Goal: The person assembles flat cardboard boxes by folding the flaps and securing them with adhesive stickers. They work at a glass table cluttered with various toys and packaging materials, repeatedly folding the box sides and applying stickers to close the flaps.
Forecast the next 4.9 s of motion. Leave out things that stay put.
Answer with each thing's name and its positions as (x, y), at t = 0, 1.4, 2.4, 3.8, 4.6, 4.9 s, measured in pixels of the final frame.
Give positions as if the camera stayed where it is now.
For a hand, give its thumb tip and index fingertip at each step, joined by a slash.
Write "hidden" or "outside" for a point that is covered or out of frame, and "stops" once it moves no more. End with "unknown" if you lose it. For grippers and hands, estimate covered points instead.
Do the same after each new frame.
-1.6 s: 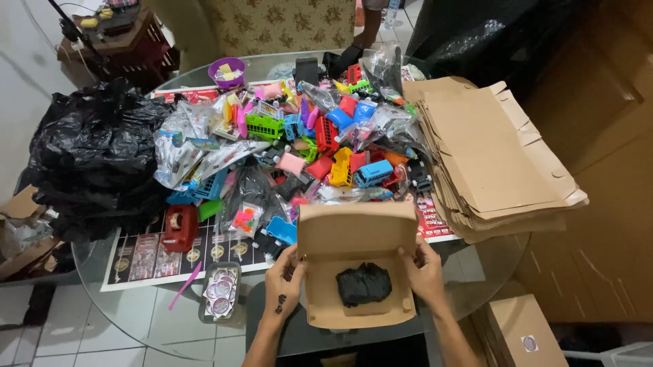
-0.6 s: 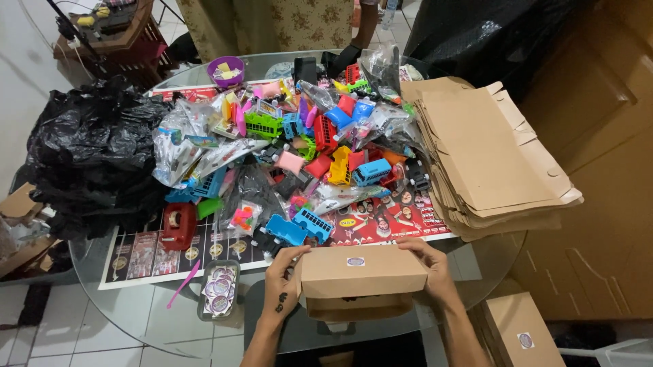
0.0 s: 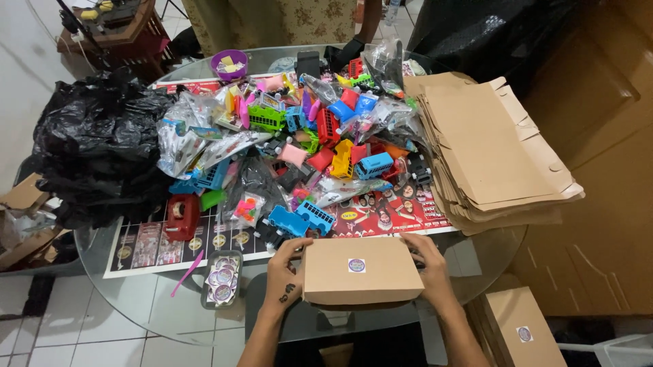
brown cardboard box with round sticker: (360, 270) (376, 265) (373, 245) (372, 254) (365, 267) (364, 267)
left hand: (314, 258)/(313, 241) (336, 280)/(317, 247) (334, 256)/(322, 230) (332, 247)/(320, 244) (344, 273)/(344, 247) (342, 271)/(345, 260)
right hand: (397, 264)/(401, 235) (416, 273)/(417, 257) (424, 260)/(425, 232) (394, 284)/(403, 249) (385, 284)/(379, 249) (383, 281)/(380, 261)

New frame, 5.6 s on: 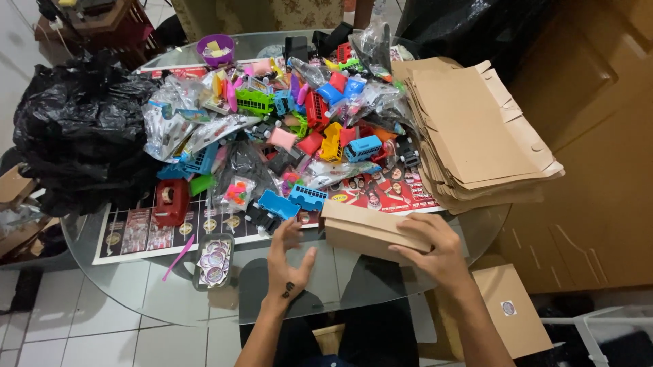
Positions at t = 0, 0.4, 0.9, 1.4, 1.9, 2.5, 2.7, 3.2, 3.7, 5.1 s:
brown cardboard box with round sticker: (375, 232) (366, 236) (356, 242) stops
left hand: (312, 249)/(293, 218) (303, 245)/(305, 233) (143, 208)/(140, 210) (163, 193)/(168, 225) (161, 203)/(168, 222) (162, 205)/(165, 213) (161, 210)/(166, 216) (164, 211)/(170, 218) (165, 213)/(168, 220) (161, 217)/(168, 223)
right hand: (392, 250)/(399, 226) (385, 250)/(391, 231) (379, 260)/(384, 241) (378, 262)/(383, 241) (378, 260)/(384, 241) (378, 257)/(383, 238) (379, 256)/(384, 235) stops

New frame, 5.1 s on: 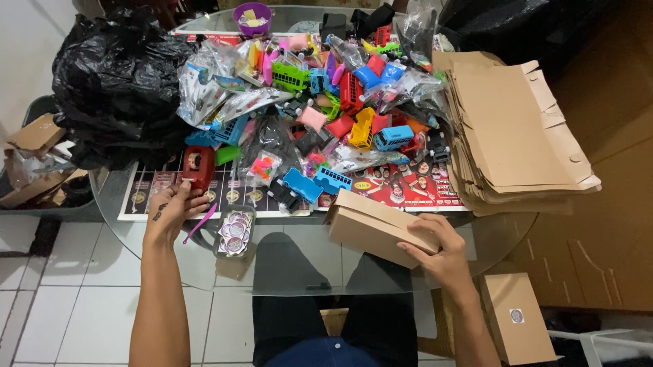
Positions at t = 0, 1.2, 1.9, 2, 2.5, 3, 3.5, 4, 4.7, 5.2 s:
left hand: (187, 181)/(192, 189) (192, 187)/(194, 189) (274, 207)/(279, 211) (324, 223)/(326, 225) (393, 239)/(401, 235) (394, 240)/(395, 238) (396, 239)/(398, 236) (405, 249)/(406, 226) (395, 236)/(406, 224) (398, 230)/(403, 231)
right hand: (401, 244)/(409, 225) (401, 248)/(408, 231) (395, 250)/(399, 234) (392, 250)/(395, 237) (394, 242)/(399, 228) (399, 235)/(396, 229) (399, 234)/(397, 231) (400, 234)/(399, 233) (404, 234)/(400, 231) (401, 235)/(411, 215)

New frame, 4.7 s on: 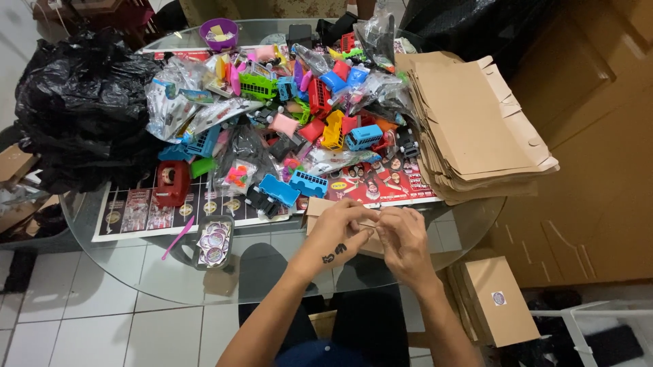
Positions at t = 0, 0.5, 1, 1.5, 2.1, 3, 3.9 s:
left hand: (368, 231)/(377, 218) (370, 224)/(375, 225) (354, 204)/(361, 213) (352, 224)/(341, 219) (344, 224)/(319, 211) (318, 210)/(307, 208) (310, 212)/(300, 227)
right hand: (376, 228)/(373, 225) (373, 229)/(381, 209) (360, 254)/(368, 212) (370, 244)/(368, 212) (410, 218)/(419, 210) (408, 229)/(412, 230) (387, 227)/(401, 216)

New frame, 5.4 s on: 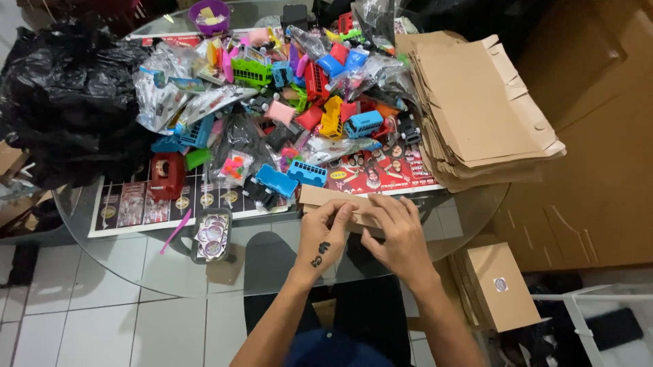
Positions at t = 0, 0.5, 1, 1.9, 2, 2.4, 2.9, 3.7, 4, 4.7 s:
brown cardboard box with round sticker: (353, 212) (352, 210) (351, 210) (352, 210) (353, 211) (353, 212) (358, 203) stops
left hand: (350, 203)/(359, 208) (353, 204)/(362, 212) (358, 208)/(362, 209) (348, 206)/(352, 212) (345, 205)/(351, 210) (352, 214)/(355, 218) (351, 221)/(356, 225) (358, 222)/(360, 225) (360, 216)/(362, 226) (361, 218)/(344, 246)
right hand: (363, 229)/(363, 214) (361, 219)/(357, 197) (362, 204)/(356, 204) (362, 217)/(374, 176) (359, 234)/(363, 194) (363, 232)/(366, 215) (374, 225)/(376, 215) (364, 227)/(366, 223) (365, 225)/(366, 221) (364, 228)/(372, 225)

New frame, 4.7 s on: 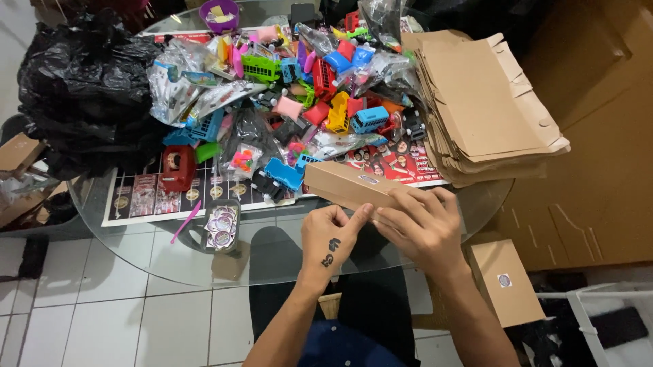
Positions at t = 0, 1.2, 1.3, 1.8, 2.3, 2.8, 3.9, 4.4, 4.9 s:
brown cardboard box with round sticker: (368, 192) (574, 113) (568, 100) (522, 99) outside (529, 279) (514, 282) stops
left hand: (368, 206)/(351, 233) (317, 233)/(307, 252) (318, 234)/(307, 252) (317, 234)/(307, 253) (317, 235)/(311, 249) (314, 232)/(308, 247) (476, 265)/(514, 296) (475, 255)/(513, 283) (462, 248)/(502, 271)
right hand: (371, 215)/(379, 211) (558, 139)/(615, 137) (556, 125)/(610, 119) (525, 130)/(572, 127) outside (515, 296)/(530, 291) (542, 235)/(517, 253) (532, 229)/(511, 250) (538, 230)/(516, 248)

